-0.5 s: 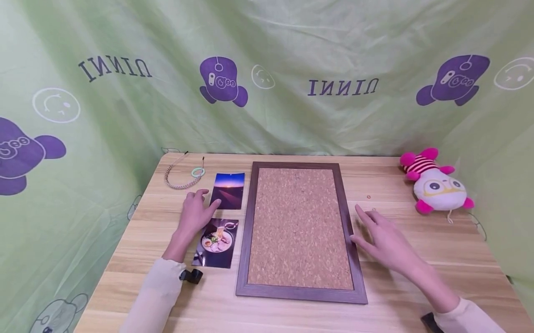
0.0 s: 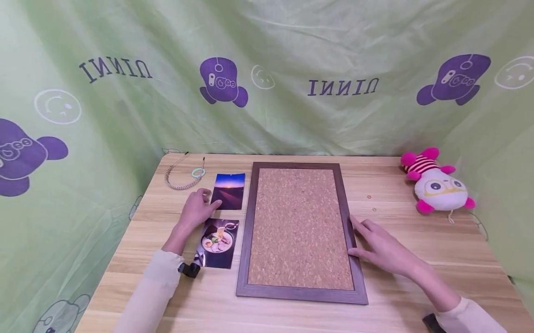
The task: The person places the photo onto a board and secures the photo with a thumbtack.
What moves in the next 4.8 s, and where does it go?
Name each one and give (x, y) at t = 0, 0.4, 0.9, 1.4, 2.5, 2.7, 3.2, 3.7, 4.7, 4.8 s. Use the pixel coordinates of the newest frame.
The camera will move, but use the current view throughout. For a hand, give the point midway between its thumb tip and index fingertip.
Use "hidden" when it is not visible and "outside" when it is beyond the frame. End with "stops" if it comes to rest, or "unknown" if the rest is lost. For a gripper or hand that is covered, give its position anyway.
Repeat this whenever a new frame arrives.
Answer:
sunset road photo: (228, 191) (228, 192) (229, 192) (230, 193) (226, 179) (234, 178) (264, 188) (288, 203) (293, 194) (293, 195)
left hand: (213, 197) (215, 197) (215, 198) (212, 196) (208, 183) (216, 183) (246, 191) (270, 202) (277, 198) (277, 198)

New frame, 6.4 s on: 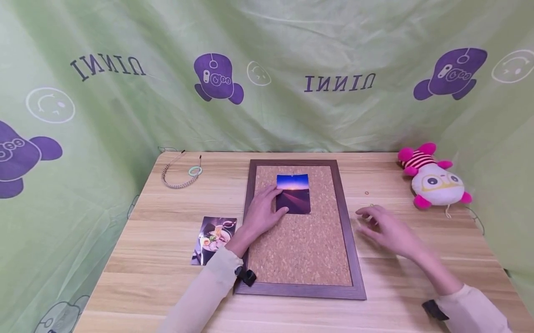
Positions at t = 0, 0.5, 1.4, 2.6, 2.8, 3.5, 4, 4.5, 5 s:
gold thumbtack: (371, 204) (371, 204) (371, 205) (355, 198) (350, 194) (330, 186) (315, 180) (300, 177) (293, 176)
right hand: (358, 223) (375, 207) (375, 208) (359, 200) (354, 195) (333, 187) (319, 176) (302, 174) (296, 172)

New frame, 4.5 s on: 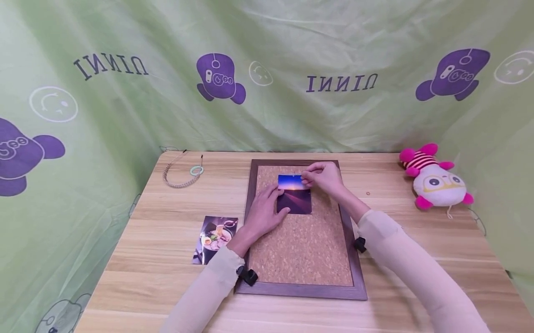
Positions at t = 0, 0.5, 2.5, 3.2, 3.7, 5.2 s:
left hand: (286, 200) (286, 200) (285, 200) (285, 201) (285, 200) (212, 230)

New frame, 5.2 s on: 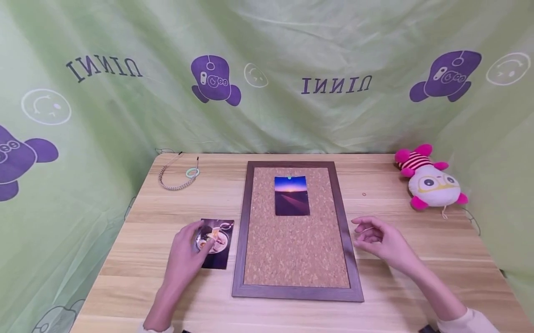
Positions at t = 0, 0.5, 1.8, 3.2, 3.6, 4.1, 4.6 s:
ramen bowl photo: (213, 243) (212, 244) (205, 238) (292, 252) (295, 246) stops
left hand: (208, 232) (204, 239) (184, 233) (274, 242) stops
right hand: (355, 233) (351, 246) unknown

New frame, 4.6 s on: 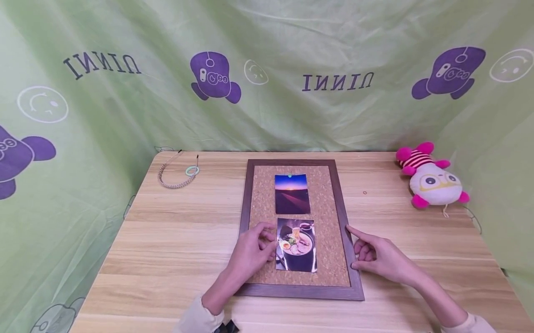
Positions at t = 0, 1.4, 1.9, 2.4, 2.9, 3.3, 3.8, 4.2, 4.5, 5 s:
gold thumbtack: (365, 192) (365, 192) (364, 193) (364, 193) (366, 193) (362, 189) (342, 192) (326, 197) (314, 199) (297, 216)
left hand: (277, 239) (283, 258) (285, 258) (286, 252) stops
right hand: (350, 247) (370, 193) (367, 193) (368, 194) (370, 193) (365, 189) (345, 194) (330, 198) (317, 203) (301, 218)

